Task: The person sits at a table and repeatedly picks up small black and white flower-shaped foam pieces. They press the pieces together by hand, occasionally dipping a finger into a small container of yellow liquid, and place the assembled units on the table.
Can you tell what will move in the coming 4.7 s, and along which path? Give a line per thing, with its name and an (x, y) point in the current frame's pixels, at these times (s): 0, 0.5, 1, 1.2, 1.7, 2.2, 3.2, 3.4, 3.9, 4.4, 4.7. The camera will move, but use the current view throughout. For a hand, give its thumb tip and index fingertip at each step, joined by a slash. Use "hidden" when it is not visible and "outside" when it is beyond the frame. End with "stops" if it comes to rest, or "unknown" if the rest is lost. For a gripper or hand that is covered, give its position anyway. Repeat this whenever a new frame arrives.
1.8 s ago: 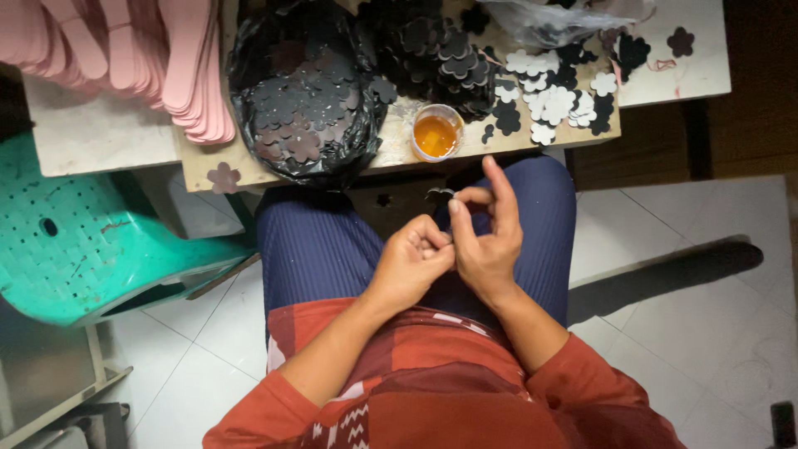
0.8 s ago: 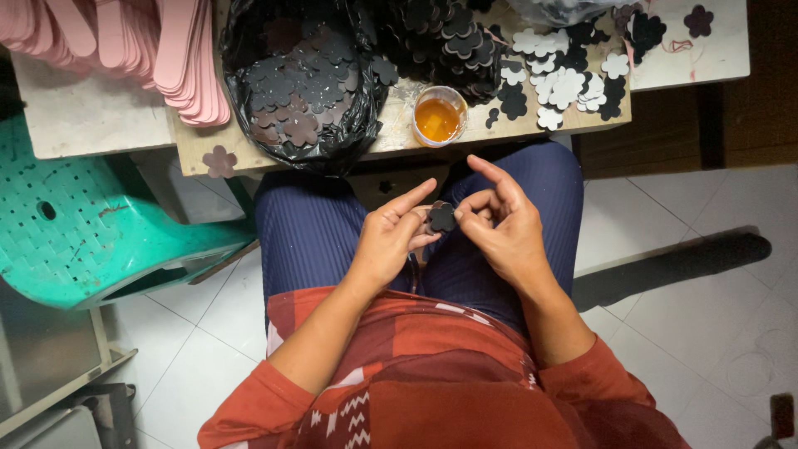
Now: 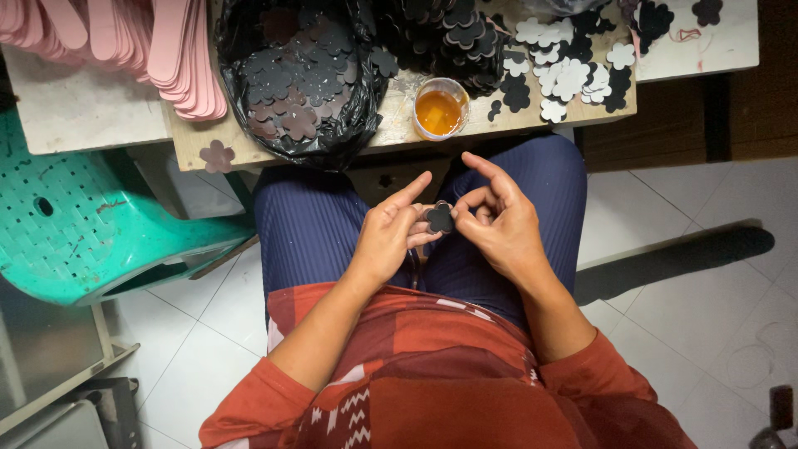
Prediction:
left hand: (414, 206)/(426, 176) (425, 211)/(424, 178) (429, 215)/(417, 175) (429, 211)/(417, 171) (426, 210)/(407, 170) (429, 214)/(409, 173) (437, 224)/(385, 156) (436, 223)/(389, 154) (432, 219)/(390, 157) (432, 212)/(422, 183) (420, 220)/(419, 190)
right hand: (457, 215)/(468, 157) (454, 218)/(463, 162) (459, 201)/(472, 154) (451, 212)/(461, 162) (445, 215)/(457, 163) (445, 218)/(457, 165) (444, 211)/(451, 168) (454, 204)/(470, 162) (451, 206)/(456, 165) (452, 205)/(460, 165) (454, 203)/(466, 161)

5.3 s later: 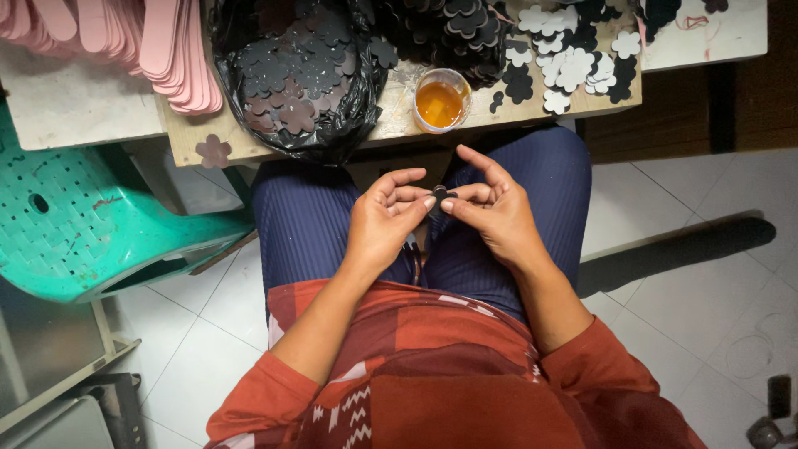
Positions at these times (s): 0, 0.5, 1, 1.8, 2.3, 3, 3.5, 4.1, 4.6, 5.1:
small black-and-white foam flower: (440, 197) (441, 199) (437, 199) (413, 168) (415, 34) hidden hidden hidden hidden hidden
brown foam flower: (440, 195) (441, 196) (437, 197) (413, 168) (415, 34) hidden hidden hidden hidden hidden
small black-and-white foam flower: hidden hidden hidden hidden hidden hidden (534, 81) (410, 166) (391, 159) (393, 155)
left hand: (429, 202)/(422, 171) (433, 207)/(424, 171) (429, 203)/(420, 172) (405, 173)/(394, 145) (399, 47)/(376, 11) (392, 144)/(386, 124) (435, 170)/(438, 152) (404, 167)/(402, 148) (383, 158)/(385, 141) (383, 158)/(384, 139)
right hand: (450, 204)/(462, 150) (450, 204)/(462, 154) (449, 206)/(458, 154) (457, 192)/(466, 141) (473, 171)/(480, 133) (536, 81)/(577, 24) (541, 90)/(586, 30) (438, 137)/(460, 88) (405, 116)/(424, 77) (419, 124)/(450, 98)

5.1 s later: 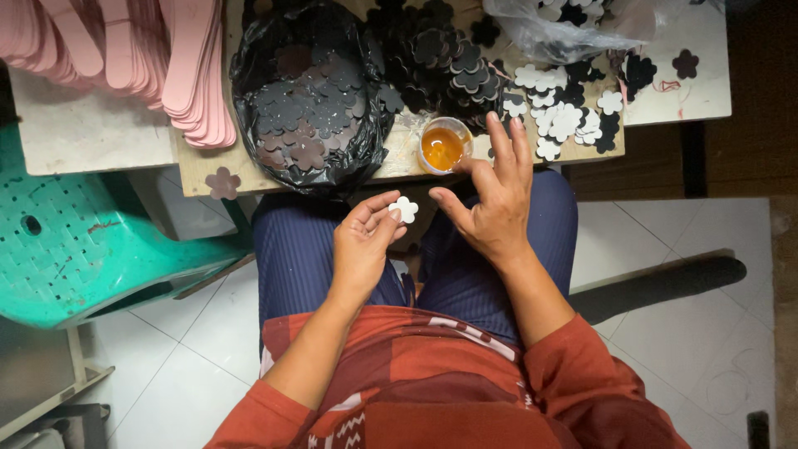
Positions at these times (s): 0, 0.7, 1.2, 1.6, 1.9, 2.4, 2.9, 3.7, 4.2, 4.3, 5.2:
small black-and-white foam flower: (404, 210) (418, 216) (420, 217) (419, 221) (418, 220) (432, 235) (440, 214) (435, 206) (434, 212) (436, 211) (451, 241)
brown foam flower: hidden hidden hidden hidden hidden hidden hidden hidden (313, 146) (328, 161) (427, 247)
left hand: (395, 212)/(396, 194) (407, 219)/(403, 189) (407, 220)/(402, 188) (407, 222)/(401, 189) (404, 220)/(396, 188) (418, 232)/(414, 199) (387, 192)/(391, 189) (297, 37)/(281, 27) (297, 134)/(301, 133) (313, 150)/(319, 144) (407, 222)/(427, 209)
right hand: (433, 189)/(462, 166) (444, 235)/(433, 218) (437, 239)/(424, 221) (442, 241)/(426, 224) (469, 236)/(463, 208) (447, 231)/(459, 184) (455, 222)/(480, 173) (451, 213)/(469, 169) (450, 218)/(468, 173) (451, 219)/(469, 174) (473, 238)/(495, 183)

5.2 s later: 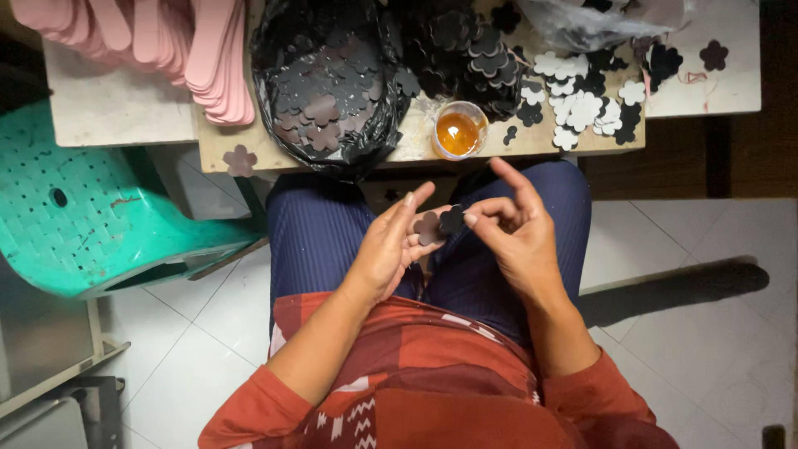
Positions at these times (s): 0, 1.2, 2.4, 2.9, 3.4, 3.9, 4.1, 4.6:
small black-and-white foam flower: (451, 221) (435, 236) (438, 215) (441, 214) stops
brown foam flower: (428, 227) (430, 235) (438, 213) (441, 211) (440, 213) (440, 216) (439, 213) (446, 222)
left hand: (408, 199)/(431, 190) (416, 202)/(433, 195) (437, 222)/(420, 177) (436, 222)/(411, 179) (435, 222)/(414, 183) (426, 215)/(413, 183) (435, 223)/(414, 181) (441, 225)/(419, 179)
right hand: (474, 218)/(499, 164) (452, 229)/(472, 173) (451, 223)/(487, 165) (455, 222)/(485, 167) (453, 224)/(482, 169) (455, 222)/(481, 171) (457, 217)/(482, 167) (460, 212)/(478, 167)

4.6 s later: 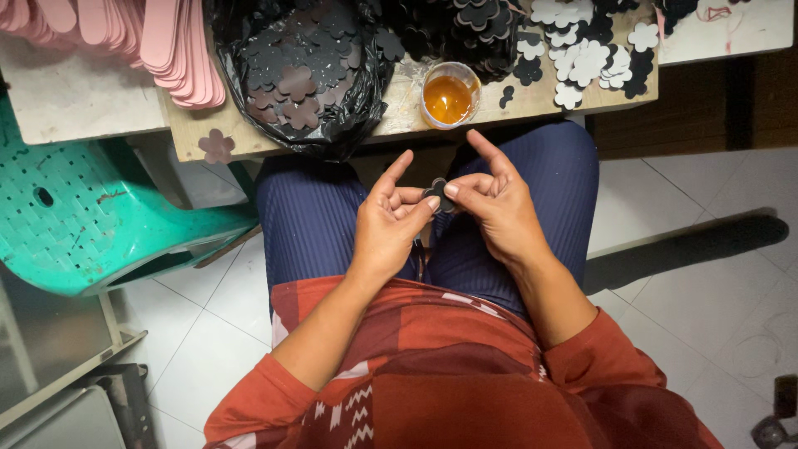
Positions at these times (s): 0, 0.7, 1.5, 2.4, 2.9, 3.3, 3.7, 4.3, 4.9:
small black-and-white foam flower: (439, 195) (435, 183) (401, 45) (393, 25) stops
brown foam flower: (441, 197) (435, 183) (401, 45) (393, 25) stops
small black-and-white foam flower: hidden hidden hidden (607, 69) (490, 200) (469, 214) (430, 187) (427, 185) (422, 188)
left hand: (433, 202)/(407, 154) (436, 192)/(415, 147) (403, 48)/outside (438, 170)/(437, 136) (479, 225)/(482, 172) (452, 219)/(441, 224) (426, 189)/(429, 169) (416, 190)/(414, 154) (411, 195)/(407, 159)
right hand: (452, 187)/(471, 136) (453, 181)/(472, 125) (500, 144)/(527, 100) (597, 75)/(670, 4) (502, 200)/(570, 175) (483, 218)/(542, 190) (462, 210)/(485, 165) (447, 203)/(433, 184) (440, 207)/(423, 184)

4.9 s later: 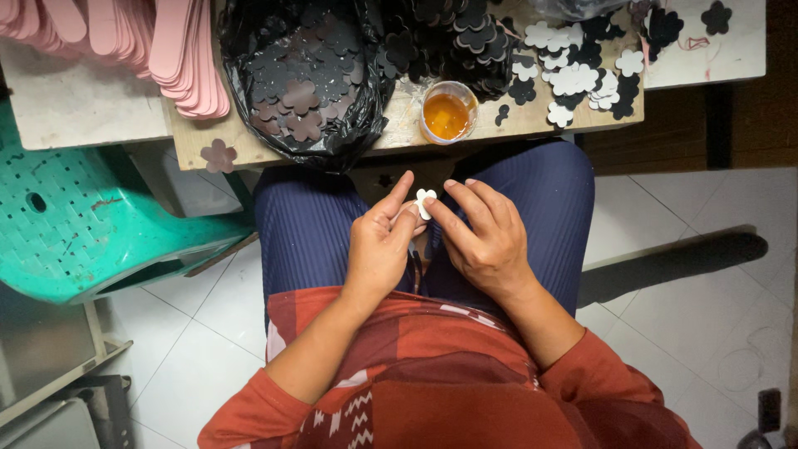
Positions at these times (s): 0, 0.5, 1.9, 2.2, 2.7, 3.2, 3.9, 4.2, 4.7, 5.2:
small black-and-white foam flower: (425, 202) (420, 203) (428, 210) (429, 204) (437, 199) (449, 187) (452, 194) (443, 218) stops
brown foam flower: hidden hidden hidden hidden (320, 107) (369, 159) (424, 219) (427, 214) (431, 220) (436, 218)
left hand: (415, 208)/(411, 175) (406, 205)/(401, 170) (305, 102)/(290, 98) (303, 97)/(279, 70) (305, 106)/(296, 110) (458, 243)/(450, 241) (420, 213)/(414, 211) (419, 212)/(422, 197) (421, 215)/(423, 184) (425, 215)/(426, 185)
right hand: (444, 220)/(428, 199) (467, 208)/(452, 190) (447, 212)/(456, 178) (448, 206)/(456, 171) (454, 206)/(475, 162) (462, 200)/(493, 157) (466, 207)/(501, 154) (460, 221)/(478, 162) stops

